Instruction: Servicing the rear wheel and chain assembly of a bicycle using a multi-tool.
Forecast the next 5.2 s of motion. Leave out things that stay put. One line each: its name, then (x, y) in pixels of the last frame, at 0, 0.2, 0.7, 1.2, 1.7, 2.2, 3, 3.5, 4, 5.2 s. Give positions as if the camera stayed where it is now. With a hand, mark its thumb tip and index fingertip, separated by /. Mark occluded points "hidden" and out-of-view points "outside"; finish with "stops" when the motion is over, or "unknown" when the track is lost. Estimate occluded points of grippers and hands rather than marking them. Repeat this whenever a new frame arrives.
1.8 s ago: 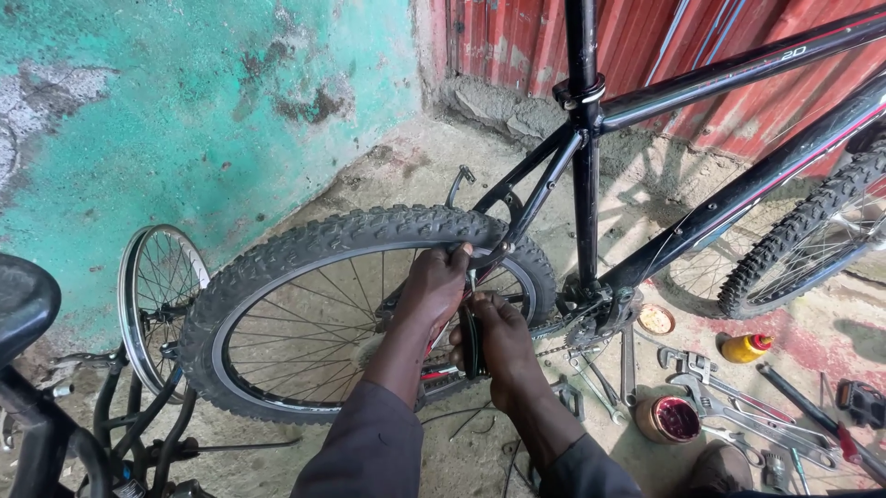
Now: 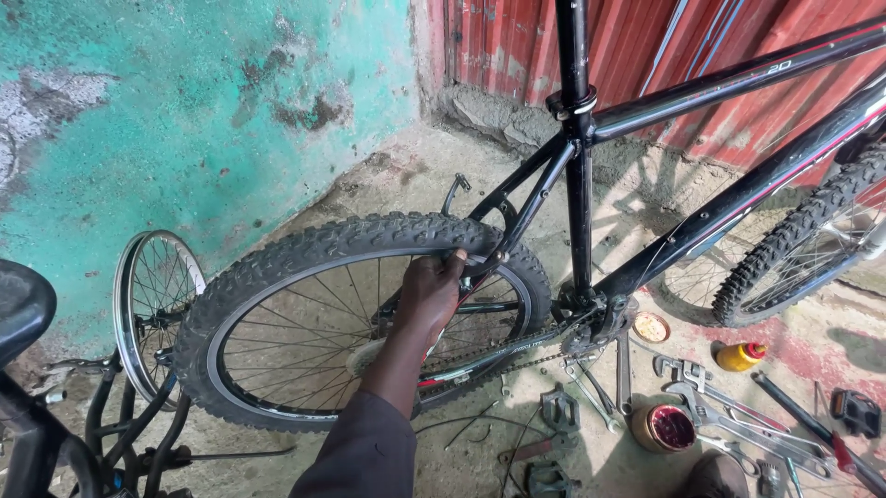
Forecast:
left hand: (462, 260)/(462, 287) (464, 260)/(463, 287) (492, 268)/(473, 278) (493, 270)/(476, 285) (487, 267)/(472, 285) (485, 268)/(471, 286) (489, 269)/(476, 286) (482, 272)/(474, 268) (465, 254)/(469, 275) (470, 262)/(469, 277)

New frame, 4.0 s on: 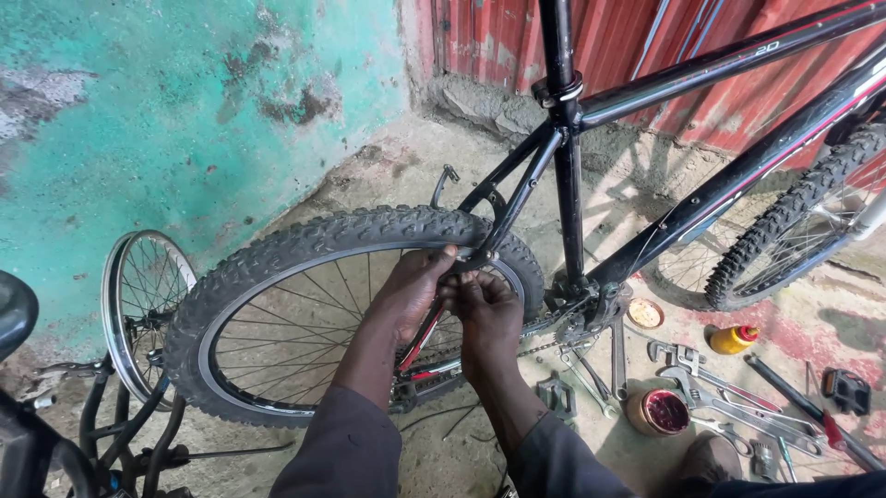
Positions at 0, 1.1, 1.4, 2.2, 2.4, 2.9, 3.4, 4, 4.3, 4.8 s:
brake pad with threaded post: hidden (439, 257) (437, 259) (439, 254) (440, 252) (437, 253) (439, 251) (440, 251) (446, 251) (442, 228)
dark V-brake arm: (475, 264) (473, 270) (472, 273) (473, 276) (473, 277) (471, 281) stops
left hand: (454, 248)/(458, 269) (459, 256)/(459, 271) (454, 258)/(458, 270) (455, 252)/(454, 263) (459, 248)/(457, 261) (460, 249)/(462, 262) (453, 246)/(458, 260) (455, 246)/(462, 263) (462, 247)/(467, 263) (445, 235)/(449, 237)
right hand: (470, 275)/(462, 276) (469, 280)/(465, 281) (468, 282)/(467, 284) (464, 284)/(470, 281) (460, 283)/(467, 280) (462, 278)/(467, 280) (478, 268)/(475, 270) (504, 263)/(477, 270) (485, 251)/(472, 279) (516, 255)/(517, 273)

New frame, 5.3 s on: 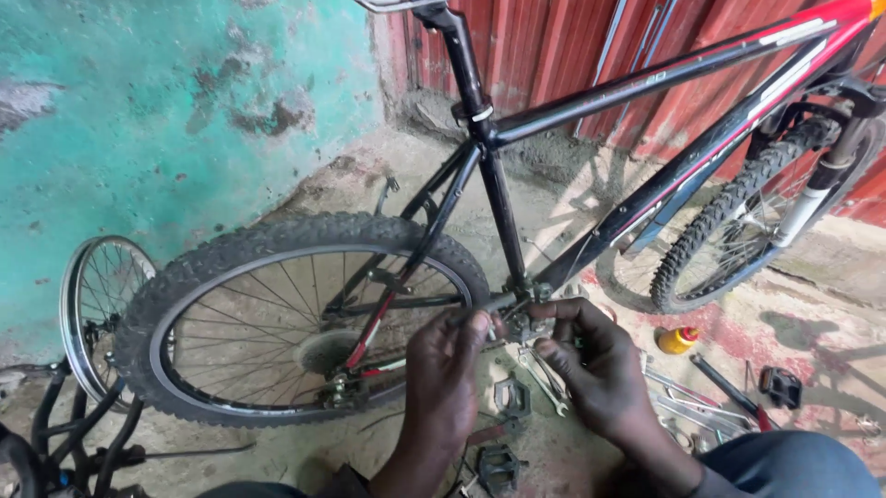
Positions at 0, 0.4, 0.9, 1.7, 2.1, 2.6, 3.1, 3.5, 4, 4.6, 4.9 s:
brake pad with threaded post: (487, 308) (511, 340) (521, 367) (503, 351) (506, 349) (514, 354) (509, 351) (495, 335) (469, 328) (496, 346) (474, 326)
left hand: (487, 325)/(493, 334) (500, 347)/(515, 365) (499, 357)/(528, 379) (498, 357)/(518, 368) (505, 359)/(515, 373) (496, 356)/(526, 380) (514, 363)/(525, 376) (497, 349)/(511, 362) (474, 342)/(494, 339) (503, 351)/(512, 347) (479, 343)/(496, 336)
right hand: (536, 345)/(532, 315) (541, 339)/(519, 326) (532, 341)/(530, 352) (520, 381)/(521, 359) (518, 380)/(518, 372) (522, 366)/(525, 367) (519, 371)/(526, 376) (537, 365)/(531, 361) (545, 353)/(550, 332) (526, 361)/(531, 367) (606, 311)/(605, 321)

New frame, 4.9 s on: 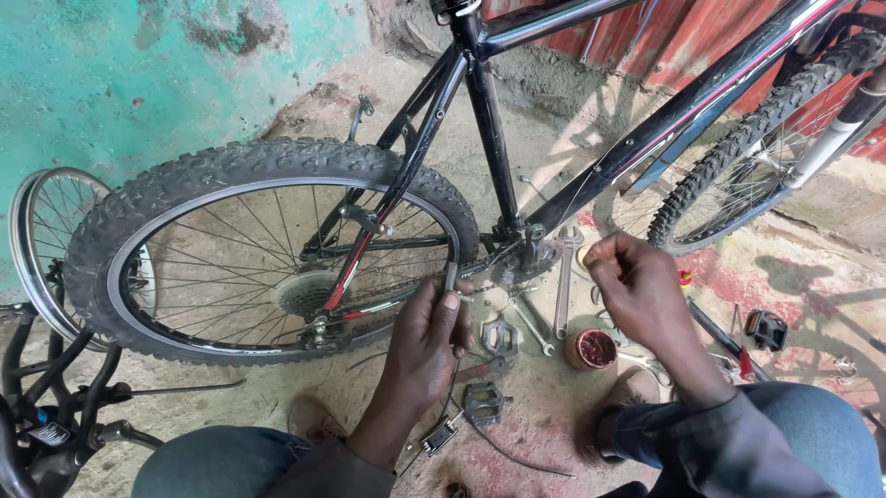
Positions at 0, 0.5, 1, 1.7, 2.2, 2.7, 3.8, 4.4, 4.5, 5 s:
brake pad with threaded post: (451, 281) (479, 298) (475, 298) (414, 248) (410, 259) (409, 273) (441, 290) (477, 292) (476, 292) (452, 292)
left hand: (456, 299)/(476, 292) (484, 313)/(498, 299) (491, 314)/(497, 309) (411, 263)/(404, 238) (403, 289)/(401, 255) (402, 303)/(396, 289) (438, 302)/(457, 300) (472, 310)/(494, 300) (477, 307)/(492, 305) (473, 300)/(463, 307)
right hand: (597, 267)/(595, 277) (520, 317)/(516, 318) (494, 325)/(495, 319) (436, 395)/(435, 389) (431, 381)/(431, 384) (440, 364)/(439, 375) (502, 303)/(485, 303) (486, 311)/(486, 311) (485, 313)/(485, 312) (506, 303)/(493, 284)

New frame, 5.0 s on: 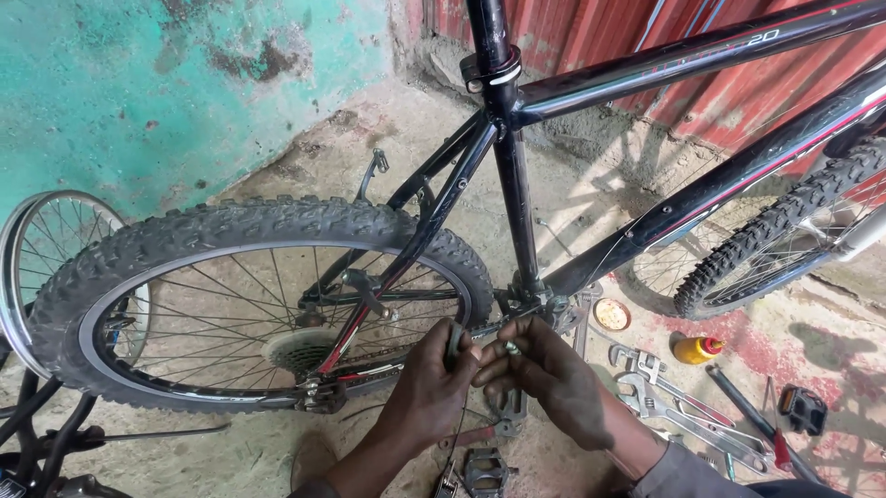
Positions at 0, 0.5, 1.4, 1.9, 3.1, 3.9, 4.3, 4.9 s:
brake pad with threaded post: (454, 343) (463, 359) (458, 330) (474, 330) (483, 335) (481, 346) (476, 343) (493, 338)
left hand: (476, 353)/(464, 360) (490, 368)/(484, 354) (461, 349)/(476, 336) (473, 345)/(491, 325) (487, 354)/(493, 326) (486, 353)/(497, 340) (485, 355)/(495, 336) (470, 369)/(502, 314)
right hand: (511, 359)/(499, 336) (504, 351)/(482, 340) (509, 347)/(505, 337) (502, 355)/(495, 335) (498, 358)/(490, 339) (489, 361)/(489, 348) (488, 359)/(487, 353) (503, 348)/(499, 339)

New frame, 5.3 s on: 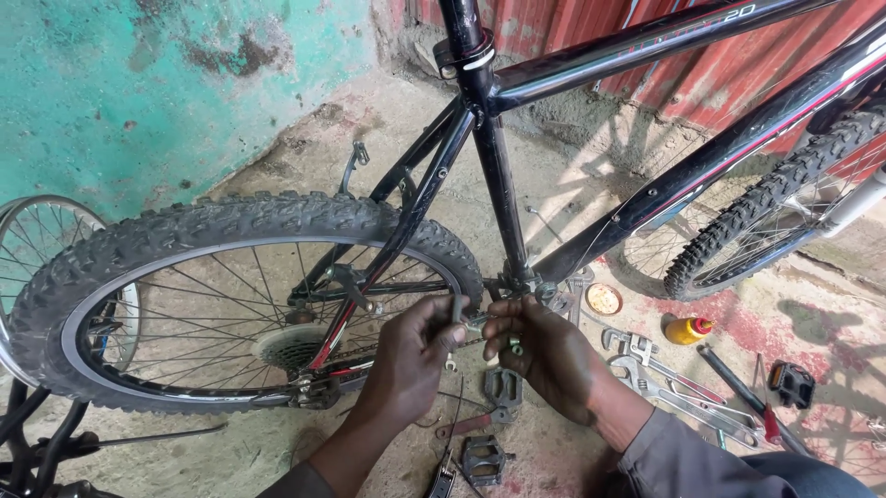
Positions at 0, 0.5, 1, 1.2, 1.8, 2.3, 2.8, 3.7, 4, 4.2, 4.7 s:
brake pad with threaded post: (458, 313) (466, 320) (480, 325) (466, 319) (453, 313) (457, 316) (458, 316) (465, 320) (487, 337) stops
left hand: (462, 336)/(468, 311) (471, 345)/(473, 318) (477, 354)/(482, 316) (471, 342)/(473, 315) (459, 329)/(458, 304) (463, 331)/(464, 307) (461, 325)/(464, 302) (469, 328)/(471, 310) (488, 350)/(502, 324) (479, 339)/(494, 317) (479, 340)/(494, 324)
right hand: (531, 295)/(492, 313) (490, 341)/(483, 326) (491, 338)/(488, 338) (501, 324)/(498, 333) (542, 299)/(538, 309) (516, 318)/(501, 307) (512, 309)/(493, 302) (494, 332)/(491, 323) (501, 323)/(496, 312) (496, 327)/(499, 318) (492, 329)/(488, 314)

